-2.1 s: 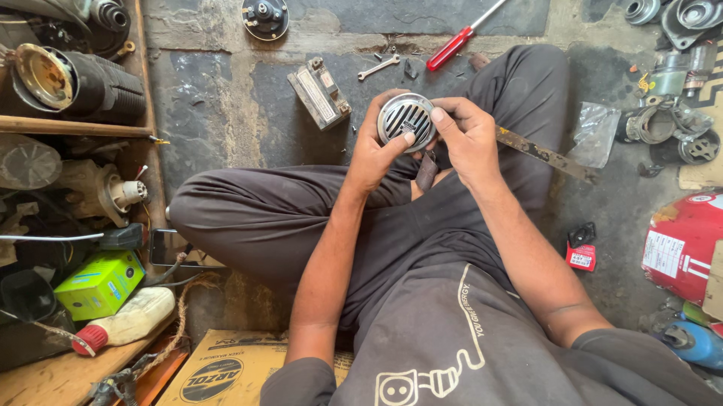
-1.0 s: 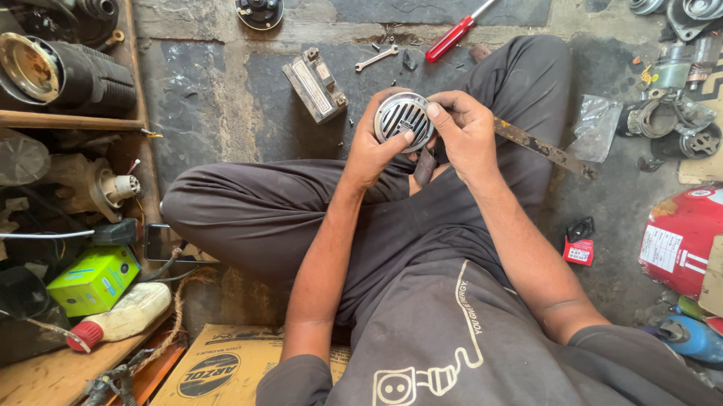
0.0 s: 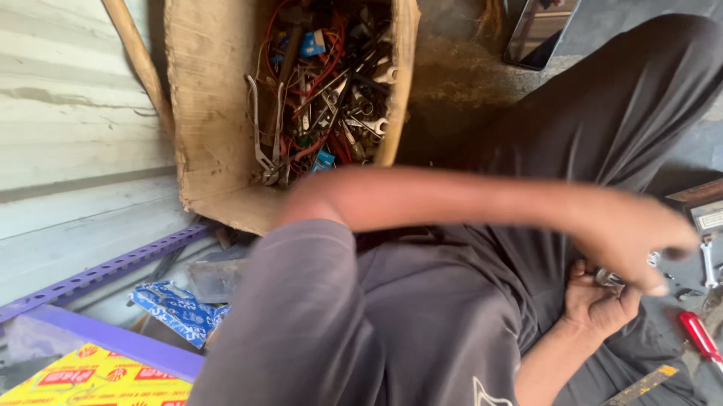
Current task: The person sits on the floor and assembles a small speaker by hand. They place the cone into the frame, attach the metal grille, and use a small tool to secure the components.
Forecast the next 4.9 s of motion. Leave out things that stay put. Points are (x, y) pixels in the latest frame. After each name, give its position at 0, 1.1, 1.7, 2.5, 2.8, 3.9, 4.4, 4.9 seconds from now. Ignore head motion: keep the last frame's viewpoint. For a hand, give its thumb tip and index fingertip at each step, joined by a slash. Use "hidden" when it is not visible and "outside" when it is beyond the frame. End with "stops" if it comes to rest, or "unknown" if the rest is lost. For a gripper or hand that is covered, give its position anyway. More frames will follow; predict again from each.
round speaker with chrome grille: (619, 274) (639, 278) (576, 261) (558, 264) (583, 280) (591, 273) (583, 272) (583, 270)
awl with beige handle: hidden hidden hidden (513, 282) (528, 272) (633, 373) (613, 342) (592, 317)
left hand: (655, 292)/(681, 259) (334, 163)/(332, 152) (267, 143)/(267, 130) (512, 281)/(514, 270) (593, 284)/(628, 262) (609, 281)/(610, 274) (594, 285)/(603, 276) (588, 285)/(603, 275)
right hand: (648, 279)/(631, 254) (663, 290)/(639, 273) (592, 273)/(584, 255) (562, 264)/(567, 254) (577, 275)/(589, 266) (617, 332)/(621, 332) (611, 312)/(613, 313) (592, 303)/(616, 309)

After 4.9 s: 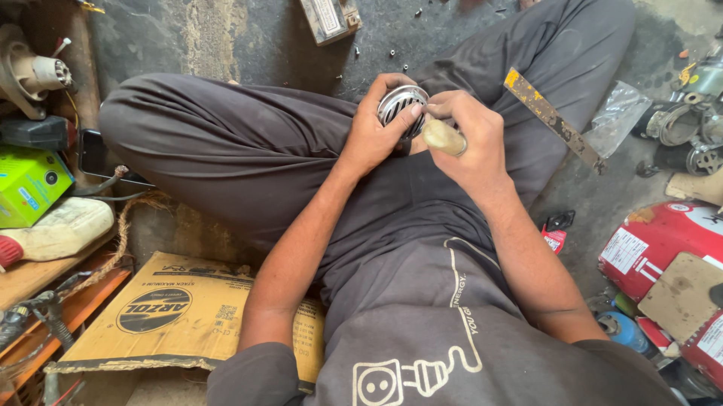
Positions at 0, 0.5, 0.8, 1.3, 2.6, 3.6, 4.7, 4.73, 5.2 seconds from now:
round speaker with chrome grille: (403, 111) (402, 110) (397, 110) (398, 108) (376, 85) (403, 99) (404, 106) stops
awl with beige handle: (442, 135) (434, 140) (476, 126) (430, 130) (405, 186) stops
left hand: (420, 108)/(412, 87) (417, 109)/(408, 87) (407, 103)/(400, 84) (413, 109)/(403, 84) (384, 78)/(370, 61) (420, 102)/(405, 74) (422, 112)/(415, 85) (422, 112)/(416, 85) (420, 113)/(411, 76)
right hand: (428, 130)/(434, 111) (425, 127)/(433, 112) (449, 109)/(455, 106) (422, 120)/(433, 105) (419, 7)/(421, 3) (429, 88)/(427, 82) (427, 100)/(424, 91) stops

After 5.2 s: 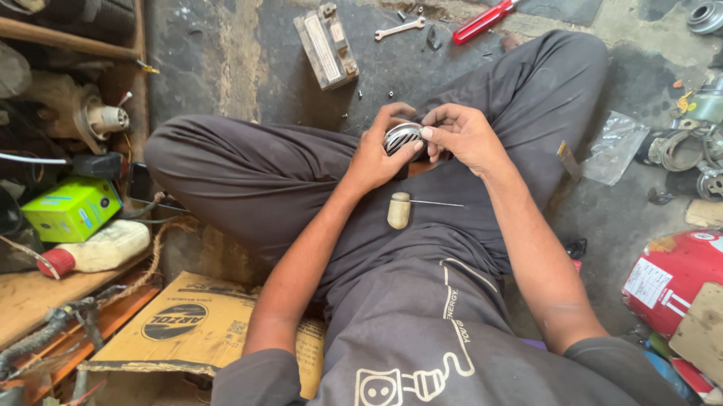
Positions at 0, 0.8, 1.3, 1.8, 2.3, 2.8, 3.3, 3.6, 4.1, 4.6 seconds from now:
round speaker with chrome grille: (403, 140) (417, 145) (359, 112) (381, 113) (382, 110) (381, 109) (382, 108) (387, 109) stops
left hand: (417, 145)/(408, 113) (424, 158)/(419, 114) (344, 103)/(372, 99) (375, 114)/(377, 88) (393, 115)/(381, 86) (393, 115)/(380, 86) (393, 115)/(382, 88) (395, 117)/(386, 89) (389, 113)/(387, 88) (398, 112)/(387, 83)
right hand: (426, 132)/(425, 126) (434, 121)/(430, 119) (395, 92)/(394, 84) (393, 75)/(393, 72) (401, 89)/(397, 87) (399, 88)/(394, 90) (398, 90)/(396, 93) (403, 83)/(397, 85) (402, 86)/(393, 87) (409, 86)/(404, 88)

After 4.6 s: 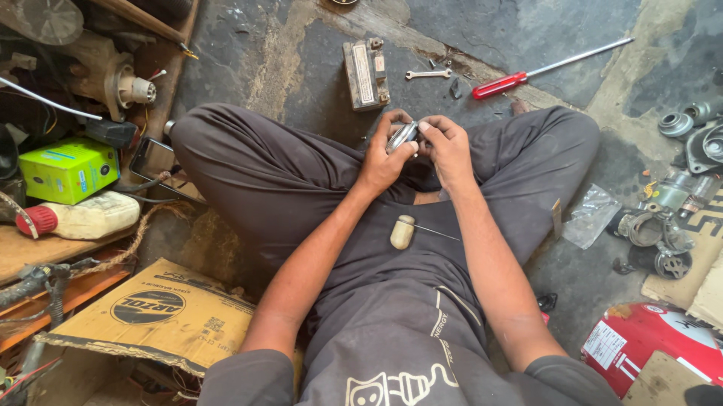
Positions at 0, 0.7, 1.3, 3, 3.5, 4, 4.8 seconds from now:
round speaker with chrome grille: (403, 138) (405, 140) (404, 139) hidden hidden hidden (415, 124)
left hand: (411, 145)/(407, 118) (413, 148)/(410, 121) (412, 147)/(409, 120) (432, 103)/(430, 81) unknown

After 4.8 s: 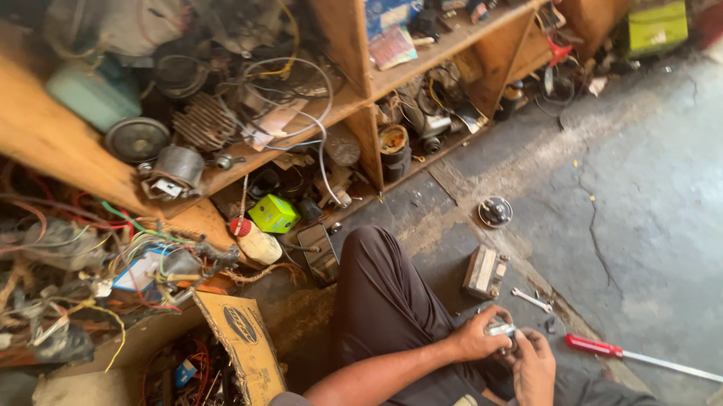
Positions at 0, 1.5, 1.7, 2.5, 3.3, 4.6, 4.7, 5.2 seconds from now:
round speaker with chrome grille: (502, 333) hidden hidden (490, 337) (486, 340) (474, 299) (477, 302) (507, 340)

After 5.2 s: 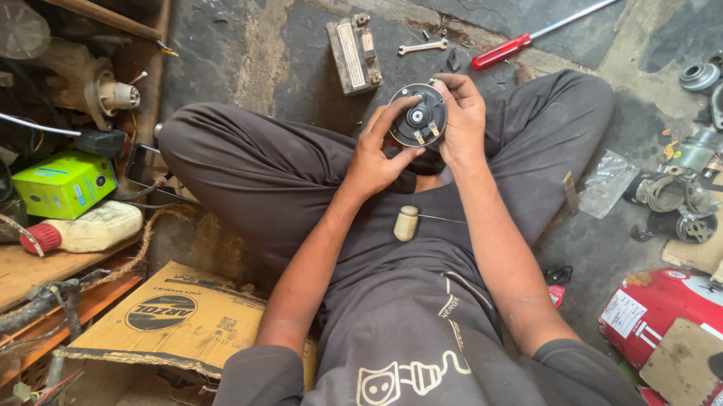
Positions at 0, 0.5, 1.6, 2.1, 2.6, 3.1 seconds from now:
round speaker with chrome grille: (417, 116) (406, 129) (418, 137) (417, 141) (421, 149) (418, 142)
left hand: (420, 152)/(413, 98) (397, 122)/(404, 101) (415, 137)/(417, 120) (414, 140)/(417, 124) (424, 159)/(422, 127) (423, 155)/(407, 116)
right hand: (439, 85)/(437, 79) (440, 111)/(440, 106) (427, 134)/(427, 123) (426, 137)/(430, 120) (427, 138)/(430, 133) (445, 123)/(438, 122)

